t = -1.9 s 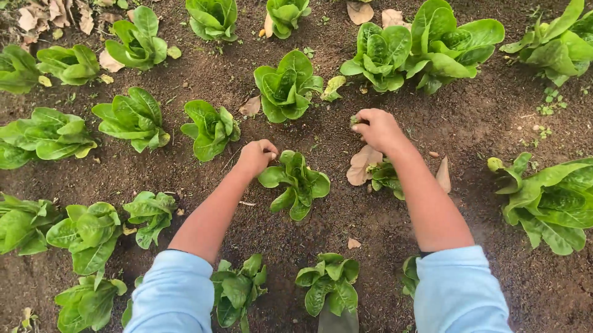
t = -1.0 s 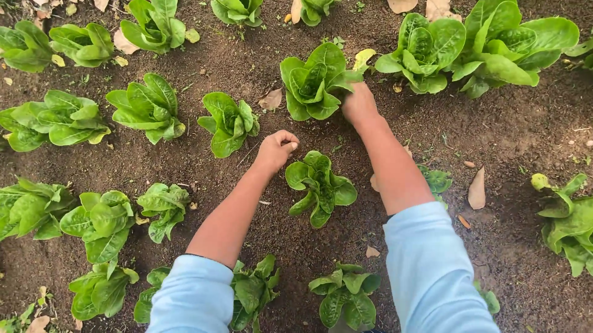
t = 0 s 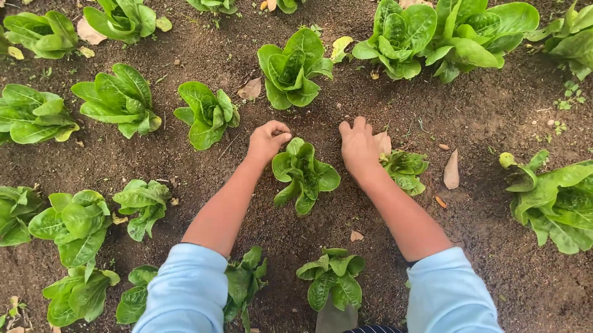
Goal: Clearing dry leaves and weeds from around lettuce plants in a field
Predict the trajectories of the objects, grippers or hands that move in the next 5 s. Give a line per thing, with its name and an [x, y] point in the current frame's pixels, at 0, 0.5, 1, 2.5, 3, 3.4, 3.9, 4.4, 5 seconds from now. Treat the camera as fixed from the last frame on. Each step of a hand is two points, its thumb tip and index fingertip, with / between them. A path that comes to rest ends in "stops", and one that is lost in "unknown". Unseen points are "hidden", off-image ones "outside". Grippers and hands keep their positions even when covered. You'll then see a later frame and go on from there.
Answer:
narrow dry leaf: [451, 170] [451, 170] [451, 170] [425, 224] [427, 246] [439, 248] [410, 248] [402, 238] [402, 238]
small bunch of green weeds: [384, 118] [409, 120] [464, 128] [433, 194] hidden hidden hidden hidden hidden
left hand: [289, 138]/[288, 131] [216, 207]/[214, 200] [235, 200]/[233, 193] [276, 241]/[277, 234] [417, 237]/[418, 233] [427, 237]/[428, 232] [397, 240]/[397, 241] [400, 308]/[402, 306] outside
right hand: [350, 139]/[345, 134] [411, 120]/[410, 115] [456, 133]/[459, 126] [429, 202]/[435, 194] [441, 232]/[441, 229] [448, 234]/[448, 233] [485, 264]/[487, 263] [432, 316]/[438, 310] outside

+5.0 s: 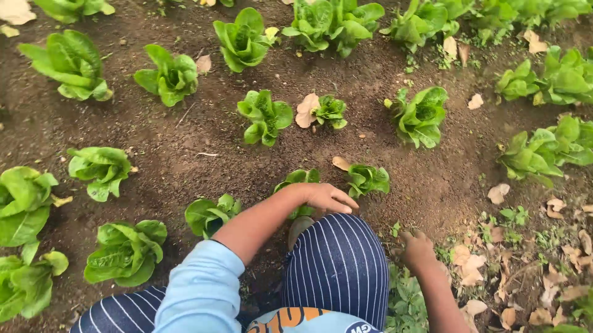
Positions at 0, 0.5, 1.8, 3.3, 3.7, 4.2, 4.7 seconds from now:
left hand: [351, 211]/[356, 205] outside/[48, 329] outside outside outside outside outside
right hand: [394, 254]/[398, 235] [200, 176]/[189, 165] outside outside outside outside outside

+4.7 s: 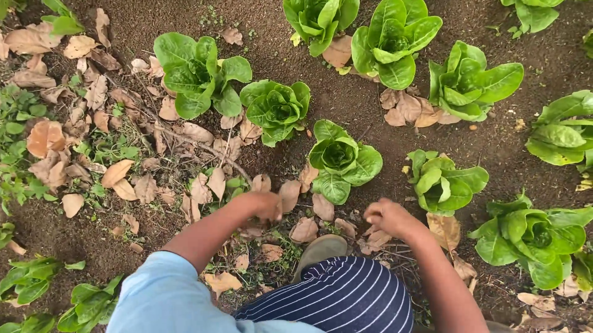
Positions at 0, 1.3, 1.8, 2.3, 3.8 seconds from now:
brown dry leaf: [338, 51] [337, 53] [342, 57] [346, 57] [313, 139]
left hand: [281, 221]/[275, 222] [331, 73]/[326, 70] [334, 73]/[329, 72] [332, 71]/[329, 71] [317, 143]/[317, 135]
right hand: [367, 222]/[367, 222] [350, 53]/[347, 35] [378, 9]/[379, 10] [408, 5]/[406, 0] [326, 129]/[327, 125]

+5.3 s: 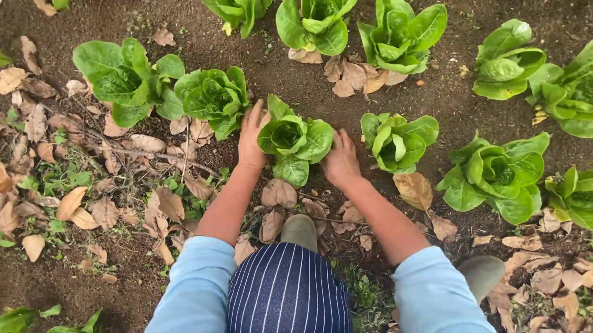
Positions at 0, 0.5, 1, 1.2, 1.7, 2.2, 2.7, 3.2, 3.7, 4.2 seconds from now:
bunch of dry leaves: [350, 76] [350, 76] [365, 78] [367, 79] [351, 239] [339, 244] [339, 244] [339, 244] [339, 244] hidden
small oval dry leaf: [394, 78] [394, 78] [394, 78] [394, 78] [394, 78] [394, 78] [402, 98] [411, 117] stops
left hand: [269, 130]/[272, 108] [254, 228]/[255, 227] [367, 99]/[355, 69] [379, 96]/[367, 71] [370, 253]/[369, 240] [343, 75]/[359, 57] [331, 44]/[335, 22] [343, 32]/[346, 37] [358, 82]/[351, 81] [355, 84]/[350, 87]
right hand: [320, 162]/[325, 148] [402, 177]/[417, 165] [421, 161]/[429, 143] [399, 175]/[405, 152] [421, 254]/[408, 241] [398, 100]/[381, 95] [393, 94]/[388, 97] [424, 93]/[422, 92] [413, 67]/[415, 66] outside

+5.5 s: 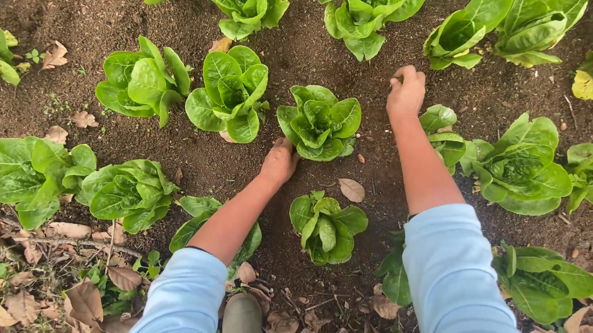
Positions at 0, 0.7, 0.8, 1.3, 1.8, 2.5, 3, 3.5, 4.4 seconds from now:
left hand: [299, 156]/[294, 150] [287, 191]/[286, 188] [282, 202]/[273, 207] outside [321, 258]/[333, 237] [359, 290]/[360, 281] [304, 267]/[302, 267] [288, 238]/[286, 230] [442, 311]/[452, 277]
right hand: [391, 79]/[396, 78] [359, 179]/[360, 166] [358, 180]/[356, 173] outside [351, 210]/[349, 209] [377, 222]/[371, 224] [360, 296]/[360, 296] [323, 276]/[314, 261] [456, 280]/[452, 268]

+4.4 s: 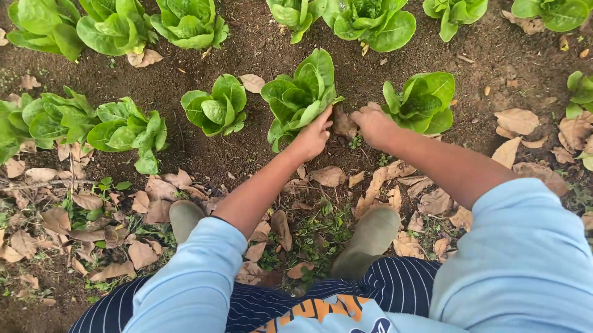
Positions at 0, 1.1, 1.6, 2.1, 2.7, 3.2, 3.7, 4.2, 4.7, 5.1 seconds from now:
crumpled pale dry leaves: hidden [441, 136] [441, 136] [441, 136] [446, 102] hidden hidden hidden hidden hidden
left hand: [325, 138]/[328, 108] [347, 158]/[346, 142] [379, 214]/[379, 207] [343, 130]/[352, 123] [324, 114]/[320, 105] [316, 105]/[309, 87] [320, 91]/[320, 87] [311, 93]/[309, 93] [313, 85]/[317, 82] [315, 101]/[316, 114]
right hand: [361, 131]/[355, 121] [376, 150]/[369, 145] [398, 166]/[394, 165] [397, 174]/[389, 173] [421, 146]/[428, 135] [408, 158]/[400, 165] [339, 105]/[343, 102] [335, 84]/[335, 78] [325, 85]/[324, 84] [331, 115]/[331, 104]

